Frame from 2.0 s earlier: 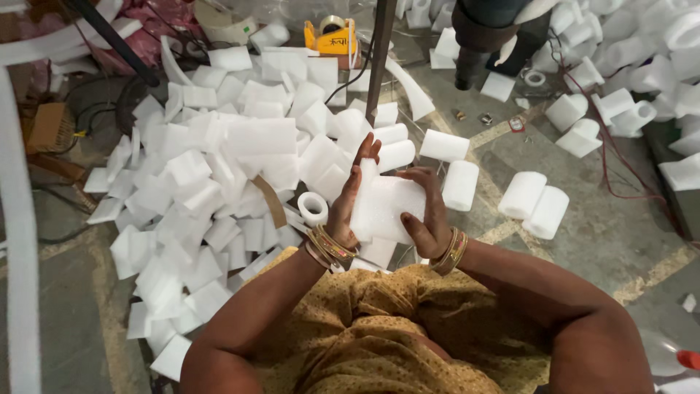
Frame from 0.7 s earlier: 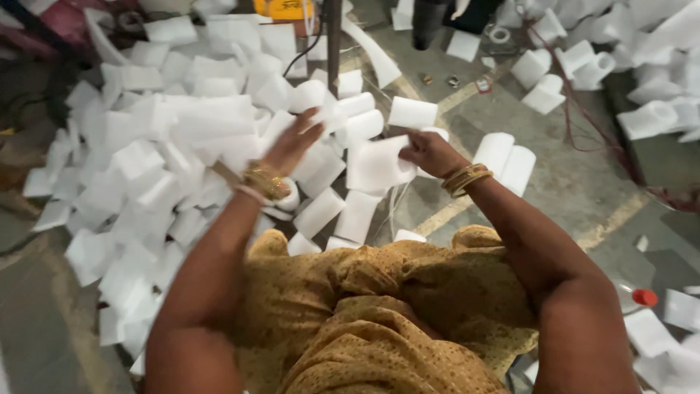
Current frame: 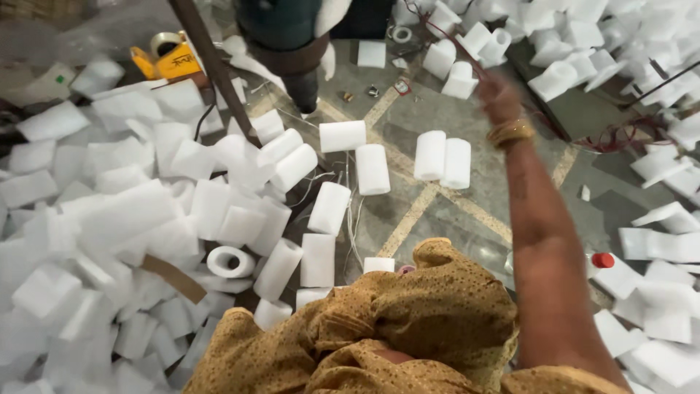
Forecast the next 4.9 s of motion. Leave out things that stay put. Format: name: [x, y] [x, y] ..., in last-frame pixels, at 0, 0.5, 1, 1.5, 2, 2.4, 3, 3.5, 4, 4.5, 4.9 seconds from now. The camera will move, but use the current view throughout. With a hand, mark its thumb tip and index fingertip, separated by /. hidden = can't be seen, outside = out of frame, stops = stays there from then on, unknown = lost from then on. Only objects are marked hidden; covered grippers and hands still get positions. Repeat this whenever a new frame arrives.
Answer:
white foam tube: [456, 163] [456, 163] [447, 172] [415, 210] [403, 232] [399, 233] [411, 223] [350, 220] [348, 219] [344, 200] [339, 203]
white foam tube: [430, 155] [430, 155] [409, 174] [364, 220] stops
white foam square: hidden hidden hidden hidden [225, 309] [226, 283] [255, 266] [298, 204] [318, 216] [313, 211] [318, 216]
left hand: [204, 336]/[203, 313] [239, 302]/[227, 291] [237, 309]/[220, 308] [231, 316]/[210, 325] [227, 306]/[215, 315] [223, 289]/[199, 279] [246, 265]/[218, 223] [280, 198]/[283, 194] [320, 216]/[314, 191] [299, 203]/[301, 180] [297, 198]/[311, 187]
right hand: [479, 83]/[487, 76] [444, 146]/[474, 129] [404, 182]/[421, 162] [399, 211]/[404, 182] [402, 248]/[406, 218] [409, 248]/[412, 217] [427, 234]/[410, 204] [358, 226]/[340, 175] [340, 214]/[335, 189] [345, 210]/[340, 162] [353, 243]/[330, 164]

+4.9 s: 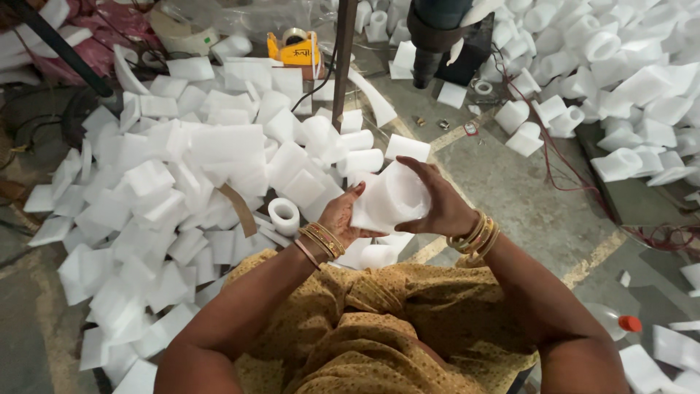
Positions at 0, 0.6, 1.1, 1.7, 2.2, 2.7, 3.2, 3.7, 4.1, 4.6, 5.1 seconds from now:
white foam tube: [397, 195] [410, 173] [407, 168] [411, 127] [414, 111] [412, 120] [400, 172] [394, 200] [384, 196] [378, 202] [376, 208]
white foam square: [370, 206] [390, 199] [386, 192] [393, 149] [392, 136] [389, 142] [368, 179] [363, 194] [352, 195] [349, 193] [349, 211]
left hand: [359, 183]/[370, 180] [377, 172]/[396, 176] [367, 159]/[396, 166] [355, 114]/[401, 126] [350, 104]/[397, 116] [353, 110]/[396, 120] [348, 139]/[381, 145] [347, 165]/[377, 147] [339, 162]/[363, 136] [333, 161]/[352, 135] [343, 160]/[369, 152]
right hand: [400, 233]/[401, 158] [398, 203]/[424, 140] [398, 203]/[416, 139] [404, 143]/[415, 104] [406, 127]/[426, 87] [402, 135]/[419, 99] [400, 210]/[423, 140] [396, 225]/[407, 177] [397, 203]/[399, 163] [395, 191]/[387, 165] [384, 213]/[383, 167]

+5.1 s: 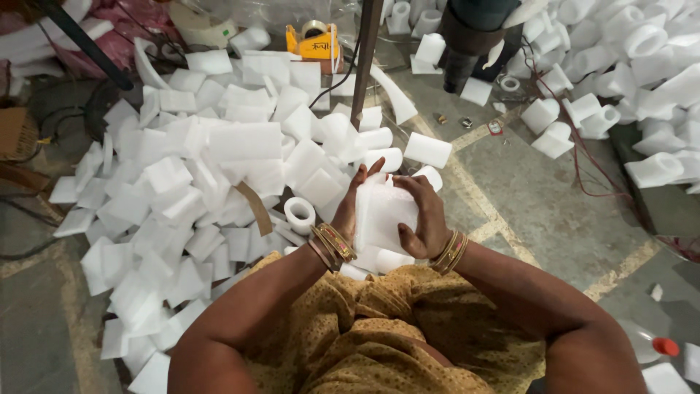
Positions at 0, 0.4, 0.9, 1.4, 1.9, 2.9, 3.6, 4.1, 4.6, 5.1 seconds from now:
white foam tube: [392, 217] [397, 193] [431, 159] [447, 129] [422, 195] [417, 210] [414, 194] [409, 190] [401, 190] [389, 192]
white foam square: [363, 217] [369, 195] [403, 154] [414, 127] [393, 197] [387, 210] [391, 189] [382, 189] [372, 192] [365, 196]
left hand: [358, 165]/[384, 156] [369, 160]/[377, 139] [398, 119]/[406, 117] [408, 89]/[420, 87] [388, 171]/[391, 136] [385, 202]/[389, 145] [390, 194]/[387, 138] [391, 176]/[391, 141] [371, 154]/[387, 163] [354, 155]/[373, 171]
right hand: [399, 221]/[400, 174] [412, 191]/[415, 157] [461, 147]/[449, 133] [477, 114]/[467, 99] [452, 192]/[446, 167] [450, 212]/[442, 181] [441, 180]/[433, 164] [438, 168]/[420, 162] [422, 175]/[408, 164] [411, 186]/[407, 175]

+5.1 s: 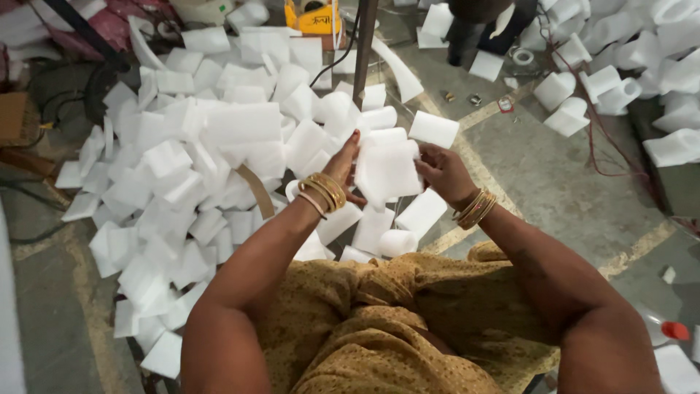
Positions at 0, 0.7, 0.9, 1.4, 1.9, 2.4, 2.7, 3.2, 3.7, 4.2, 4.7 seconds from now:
white foam tube: [393, 169] [412, 160] [415, 154] [457, 108] [424, 147] [397, 180] hidden hidden hidden hidden hidden
white foam square: [367, 173] [386, 165] [389, 159] [423, 106] [393, 148] [374, 185] hidden hidden hidden hidden hidden
short white foam tube: [398, 243] [398, 243] [398, 243] [398, 243] [398, 243] [398, 243] [398, 243] [398, 243] [383, 246] [394, 227] [391, 227]
left hand: [355, 130]/[376, 148] [383, 138]/[386, 116] [385, 131]/[385, 111] [427, 69]/[434, 77] [391, 114]/[406, 101] [342, 138]/[343, 123] [257, 195]/[248, 187] [293, 241]/[283, 226] [279, 243]/[270, 236] [226, 243]/[207, 234] [215, 261]/[190, 248]
right hand: [416, 162]/[411, 150] [426, 159]/[413, 153] [429, 156]/[418, 150] [470, 109]/[466, 95] [444, 145]/[456, 109] [422, 179]/[421, 158] [535, 175]/[531, 161] [438, 211]/[438, 190] [397, 265]/[396, 229] [398, 231]/[414, 211] [395, 233]/[408, 211]

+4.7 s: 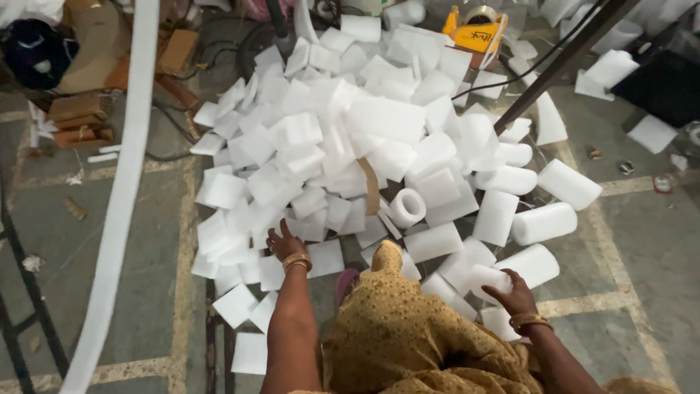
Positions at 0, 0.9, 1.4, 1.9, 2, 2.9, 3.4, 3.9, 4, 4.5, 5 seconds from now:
short white foam tube: [490, 283] [499, 295] [534, 274] outside outside outside outside outside outside outside [675, 240]
white foam square: hidden [319, 239] [400, 220] [543, 263] [556, 270] [578, 243] [576, 204] [586, 184] [586, 183] [580, 187] [543, 221]
left hand: [296, 236]/[281, 216] [329, 238]/[300, 224] [403, 206]/[409, 200] [549, 229]/[573, 233] [565, 235]/[593, 242] [558, 195]/[600, 216] [552, 161]/[597, 181] [555, 141]/[612, 162] [555, 140]/[613, 161] [554, 142]/[609, 166] [556, 186]/[579, 174]
right hand: [480, 286]/[500, 268] [485, 289]/[494, 268] [506, 259]/[514, 235] [582, 314]/[638, 242] [579, 309]/[658, 241] [612, 246]/[675, 200] [605, 205]/[666, 161] [621, 182]/[698, 138] [621, 181]/outside [610, 187]/[683, 145] [571, 266]/[627, 208]

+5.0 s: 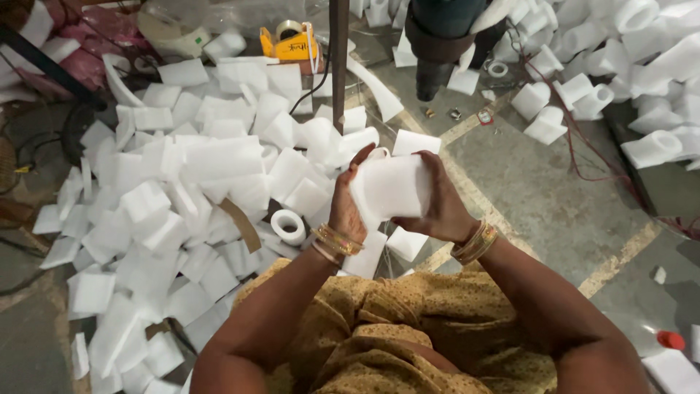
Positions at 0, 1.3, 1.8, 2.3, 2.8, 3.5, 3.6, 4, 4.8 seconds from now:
short white foam tube: [396, 186] [382, 238] [387, 238] [381, 238] [379, 250] [381, 214] [381, 213] [373, 203] hidden
white foam square: [363, 195] [353, 237] [354, 242] [349, 235] [350, 246] [349, 210] [349, 209] [343, 198] hidden
left hand: [352, 165]/[374, 144] [335, 190]/[370, 168] [338, 204]/[365, 166] [335, 201]/[359, 164] [339, 197]/[370, 180] [361, 234]/[347, 149] [359, 236]/[347, 149] [352, 199]/[347, 136] [230, 295]/[212, 290]
right hand: [398, 221]/[416, 156] [391, 265]/[390, 219] [399, 254]/[400, 197] [391, 252]/[395, 197] [385, 273]/[381, 233] [384, 248]/[383, 186] [385, 249]/[385, 187] [390, 207]/[380, 173] [546, 159]/[564, 154]

